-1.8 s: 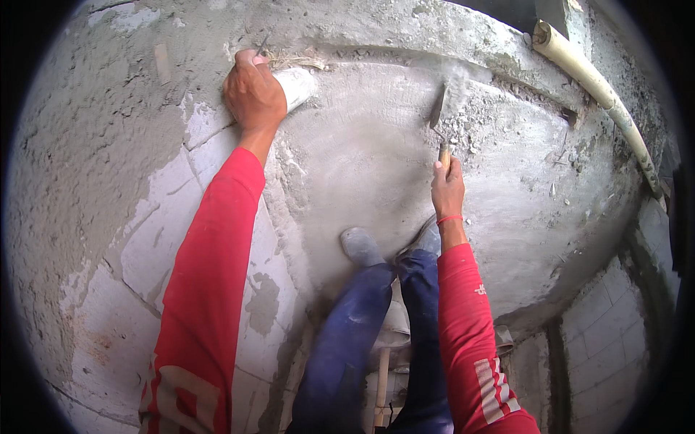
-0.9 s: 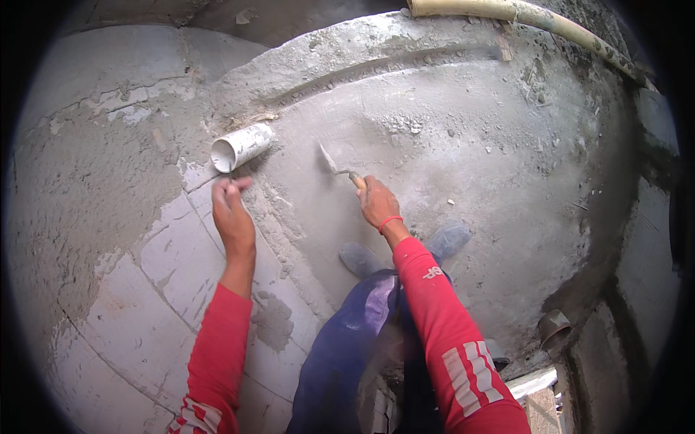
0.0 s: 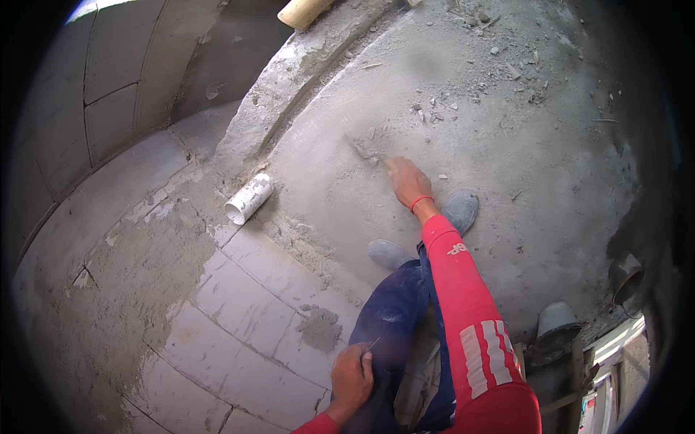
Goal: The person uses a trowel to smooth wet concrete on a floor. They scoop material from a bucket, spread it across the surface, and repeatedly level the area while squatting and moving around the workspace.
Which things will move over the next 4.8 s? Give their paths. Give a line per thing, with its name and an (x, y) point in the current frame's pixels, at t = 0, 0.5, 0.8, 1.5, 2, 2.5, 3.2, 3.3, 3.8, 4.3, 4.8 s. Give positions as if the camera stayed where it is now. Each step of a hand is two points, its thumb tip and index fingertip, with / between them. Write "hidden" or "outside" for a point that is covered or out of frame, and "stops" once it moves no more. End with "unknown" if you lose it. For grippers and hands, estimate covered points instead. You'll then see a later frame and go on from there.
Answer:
pointed trowel with wooden handle: (369, 157) (372, 173) (425, 138) (497, 131) (448, 89) (450, 110) (394, 87) (426, 74) (268, 164) (278, 150) (334, 87)
thin metal nail: (372, 345) (376, 336) (376, 337) (374, 326) (431, 269) (482, 256) (437, 138) (420, 127) (249, 260) (271, 263) (272, 251)
left hand: (367, 354)/(367, 350) (371, 347)/(368, 345) (370, 347)/(368, 345) (369, 336)/(364, 335) (427, 283)/(424, 288) (479, 271)/(474, 277) (436, 152)/(436, 158) (421, 142)/(423, 148) (245, 266)/(261, 270) (262, 271)/(274, 276) (265, 260)/(274, 264)
right hand: (391, 173)/(397, 165) (396, 191)/(401, 181) (447, 160)/(451, 152) (517, 156)/(521, 148) (471, 110)/(476, 107) (483, 131)/(488, 123) (422, 103)/(429, 96) (449, 94)/(455, 87) (283, 173)/(287, 163) (292, 151)/(299, 143) (347, 94)/(352, 86)

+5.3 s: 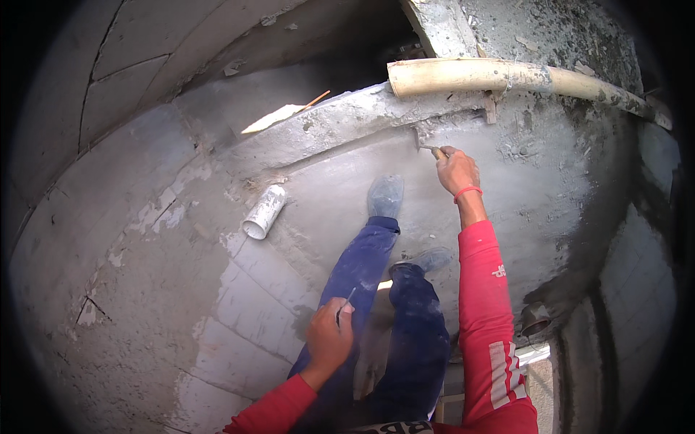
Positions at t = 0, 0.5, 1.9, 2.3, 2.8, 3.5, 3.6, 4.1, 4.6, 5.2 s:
pointed trowel with wooden handle: (424, 146) (418, 140) (421, 167) (375, 152) (425, 153) (423, 120) (428, 124) (421, 130) (425, 118) (435, 118)
thin metal nail: (349, 297) (349, 289) (510, 255) (459, 269) (463, 250) (469, 224) (467, 226) (470, 227) (470, 227) (468, 221)
left hand: (346, 307)/(347, 307) (348, 300)/(347, 300) (508, 267)/(500, 268) (446, 266)/(449, 260) (452, 250)/(454, 246) (462, 227)/(461, 224) stops
right hand: (438, 160)/(436, 150) (440, 148)/(440, 143) (412, 191)/(413, 196) (369, 171)/(371, 177) (424, 174)/(419, 178) (417, 127)/(413, 136) (419, 130)/(415, 138) (414, 141)/(409, 149) (414, 129)/(403, 137) (428, 127)/(413, 128)

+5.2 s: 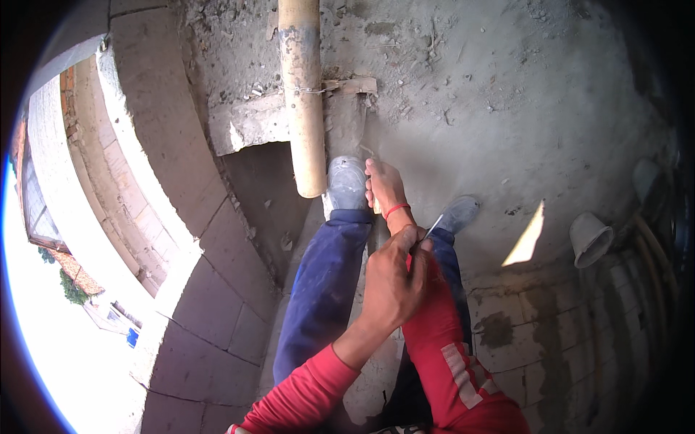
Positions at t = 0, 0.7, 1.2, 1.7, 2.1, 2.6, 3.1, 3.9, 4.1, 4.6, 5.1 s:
pointed trowel with wooden handle: (364, 145) (372, 154) (372, 162) (380, 157) (375, 146) (368, 149) (365, 137) (390, 145) (362, 162) (386, 148) (438, 114)
thin metal nail: (432, 227) (430, 228) (426, 224) (426, 228) (427, 225) (423, 226) (423, 228) (425, 226) (415, 223) (423, 229) (429, 226)
right hand: (368, 160)/(367, 173) (373, 165)/(384, 170) (374, 171)/(381, 181) (378, 177)/(386, 184) (374, 161)/(385, 167) (371, 160)/(382, 164) (368, 150)/(375, 158) (380, 170)/(390, 175) (374, 173)/(384, 176) (391, 170)/(400, 174) (451, 124)/(456, 120)

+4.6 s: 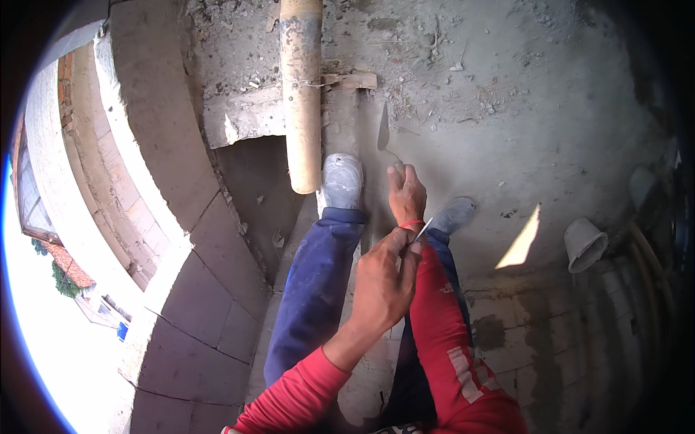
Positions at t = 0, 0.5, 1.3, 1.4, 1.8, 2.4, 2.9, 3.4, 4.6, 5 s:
pointed trowel with wooden handle: (386, 146) (439, 114) (403, 141) (414, 112) (423, 95) (382, 69) (402, 69) (392, 62) (452, 77) (428, 160)
thin metal nail: (422, 230) (429, 228) (441, 222) (445, 223) (445, 225) (442, 213) (421, 199) (424, 200) (473, 198) (485, 182)
left hand: (414, 245)/(410, 246) (422, 243)/(419, 245) (434, 238)/(430, 240) (437, 239)/(433, 241) (441, 238)/(436, 241) (431, 230)/(429, 234) (412, 217)/(414, 222) (412, 220)/(414, 225) (458, 216)/(455, 218) (482, 202)/(478, 203)
right hand: (390, 169)/(398, 174) (452, 125)/(458, 121) (429, 143)/(432, 128) (437, 125)/(439, 111) (441, 111)/(448, 98) (413, 65)/(411, 52) (434, 65)/(426, 52) (426, 67)/(426, 53) (476, 90)/(480, 77) (456, 151)/(457, 139)

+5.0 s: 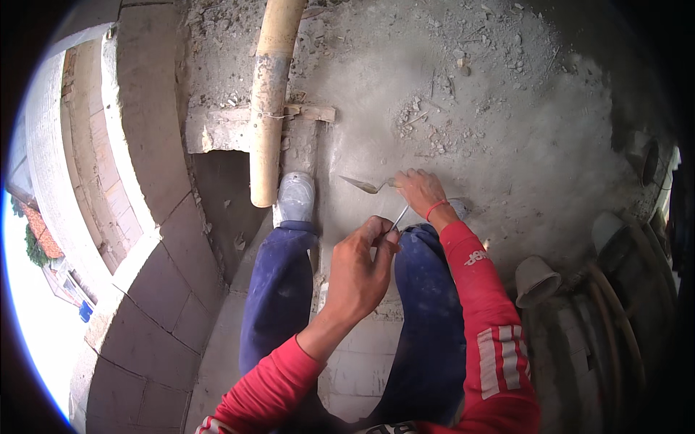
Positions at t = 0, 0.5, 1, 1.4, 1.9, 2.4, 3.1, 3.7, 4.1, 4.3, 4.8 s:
pointed trowel with wooden handle: (376, 189) (403, 123) (463, 71) (446, 155) (400, 188) (438, 153) (456, 201) (474, 133) (471, 104) (495, 63) (502, 81)
thin metal nail: (399, 219) (436, 237) (393, 255) (417, 262) (489, 273) (492, 269) hidden hidden hidden hidden hidden
left hand: (392, 236)/(390, 237) (435, 248)/(429, 249) (395, 267)/(391, 271) (416, 274)/(413, 277) (484, 287)/(480, 286) (494, 285)/(486, 287) (516, 298)/(515, 289) (541, 265)/(540, 248) (553, 268)/(551, 259) (549, 262)/(545, 254) (557, 261)/(553, 251)
right hand: (403, 184)/(406, 173) (430, 145)/(435, 134) (476, 101)/(480, 93) (467, 162)/(468, 151) (427, 177)/(427, 170) (469, 158)/(470, 148) (485, 192)/(483, 182) (503, 132)/(500, 120) (501, 110)/(500, 98) (514, 87)/(516, 78) (528, 101)/(531, 91)

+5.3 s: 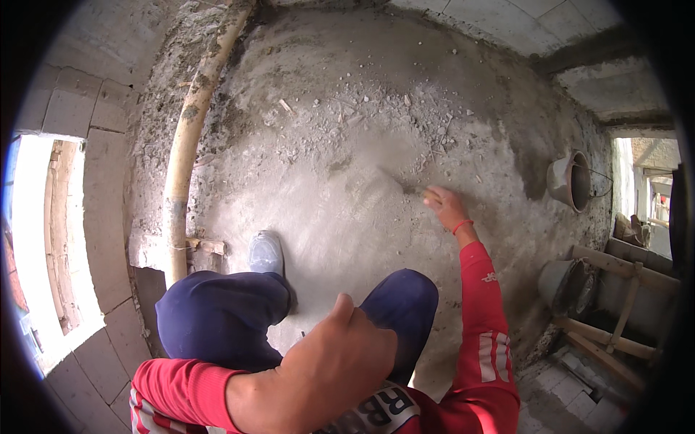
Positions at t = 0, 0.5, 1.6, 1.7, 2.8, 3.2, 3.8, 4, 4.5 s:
pointed trowel with wooden handle: (406, 188) (439, 178) (433, 183) (415, 190) (339, 169) (343, 180) (363, 171) (433, 134) (447, 143)
left hand: (377, 354)/(364, 345) (375, 349)/(361, 344) (370, 350)/(356, 345) (370, 350)/(356, 345) (364, 356)/(357, 352) (368, 356)/(359, 356) (356, 356)/(350, 349) (357, 358)/(352, 352) (355, 359)/(348, 355)
right hand: (427, 198)/(430, 186) (448, 203)/(452, 192) (446, 198)/(452, 187) (430, 206)/(435, 195) (369, 184)/(374, 172) (375, 189)/(376, 174) (397, 170)/(400, 156) (444, 154)/(450, 145) (462, 164)/(468, 153)

